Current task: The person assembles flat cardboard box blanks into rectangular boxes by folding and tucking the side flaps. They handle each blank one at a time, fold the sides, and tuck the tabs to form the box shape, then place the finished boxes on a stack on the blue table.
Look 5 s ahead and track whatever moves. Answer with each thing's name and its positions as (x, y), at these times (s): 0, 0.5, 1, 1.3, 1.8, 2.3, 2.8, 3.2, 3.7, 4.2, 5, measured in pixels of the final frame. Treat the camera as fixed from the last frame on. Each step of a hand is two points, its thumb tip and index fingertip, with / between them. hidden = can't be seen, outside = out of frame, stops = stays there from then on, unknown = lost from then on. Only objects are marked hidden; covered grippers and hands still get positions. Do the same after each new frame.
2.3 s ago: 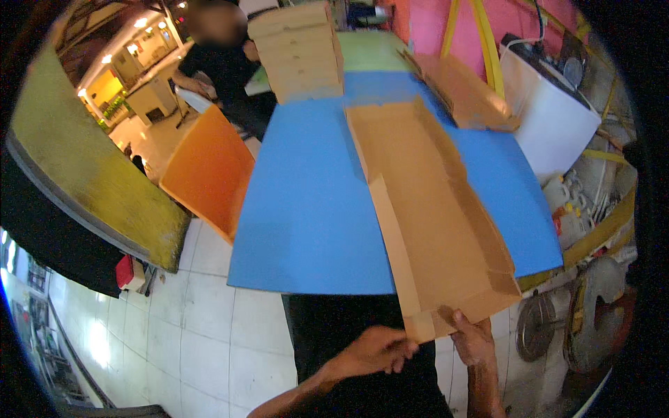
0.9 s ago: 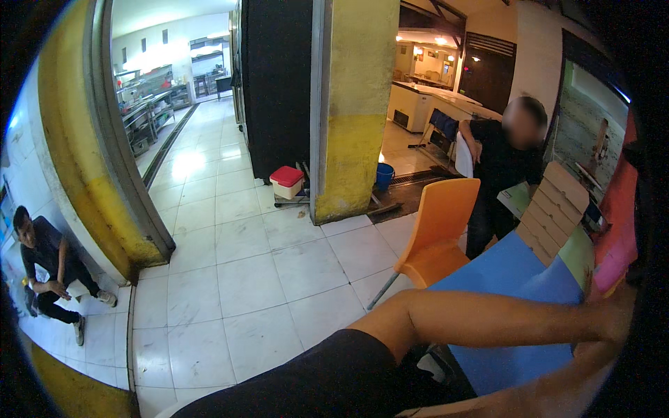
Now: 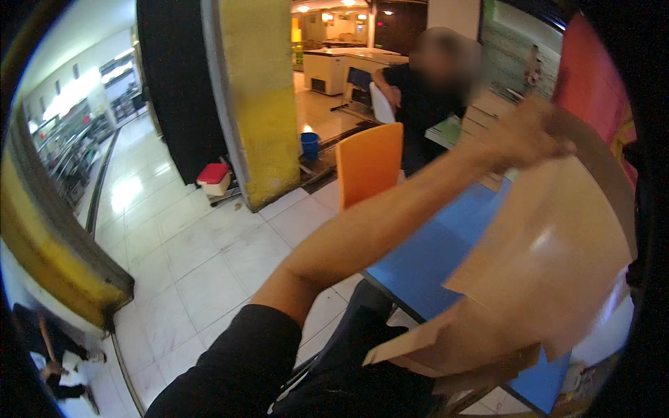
brown cardboard box blank: (528, 277) (502, 281) (526, 285) (540, 289) (522, 265) (435, 287) (471, 307) (484, 298) (493, 305) (464, 290) (498, 304)
left hand: (566, 148)/(557, 135) (523, 162)/(527, 164) (564, 130)/(563, 138) (570, 178)/(549, 175) (521, 136)/(497, 129) (354, 161)/(350, 159) (478, 372)/(487, 362) (496, 355)/(498, 348) (509, 357)/(511, 350) (515, 285)/(525, 273) (485, 363)/(490, 355)

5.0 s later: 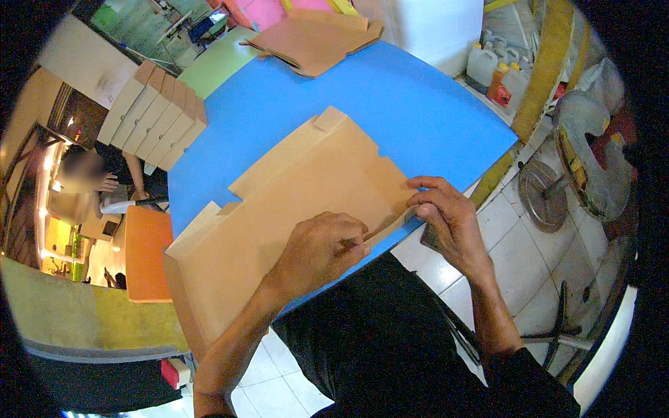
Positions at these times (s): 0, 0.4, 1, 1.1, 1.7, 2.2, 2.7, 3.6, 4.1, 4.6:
brown cardboard box blank: (284, 225) (280, 230) (293, 219) (295, 216) (301, 218) (296, 217) (298, 217) (291, 218) (279, 249) (227, 240)
left hand: (366, 254)/(360, 240) (395, 226)/(387, 214) (425, 196)/(411, 203) (425, 196)/(414, 199) (416, 193)/(405, 191) (412, 186)/(402, 193) (411, 184)/(405, 190) (405, 180)/(397, 182) (387, 328)/(393, 318) (332, 330)/(316, 319)
right hand: (415, 206)/(415, 203) (408, 232)/(415, 185) (406, 211)/(426, 184) (413, 212)/(426, 183) (432, 213)/(442, 191) (424, 206)/(434, 188) (423, 202)/(434, 183) (479, 179)/(472, 172) (440, 181)/(439, 151) (349, 286)/(346, 262)

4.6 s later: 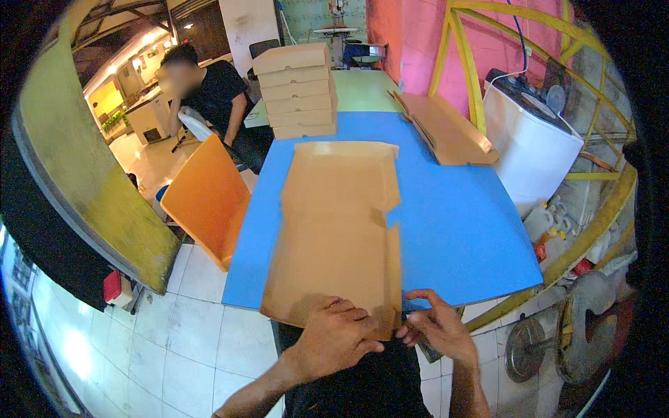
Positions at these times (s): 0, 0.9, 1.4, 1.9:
brown cardboard box blank: (337, 230) (337, 233) (355, 234) (348, 220)
left hand: (379, 344)/(369, 330) (369, 311)/(362, 314) (364, 309)/(357, 311) (370, 309)/(363, 315)
right hand: (407, 317)/(409, 301) (382, 315)/(387, 298) (383, 313)/(385, 291) (380, 311)/(386, 287)

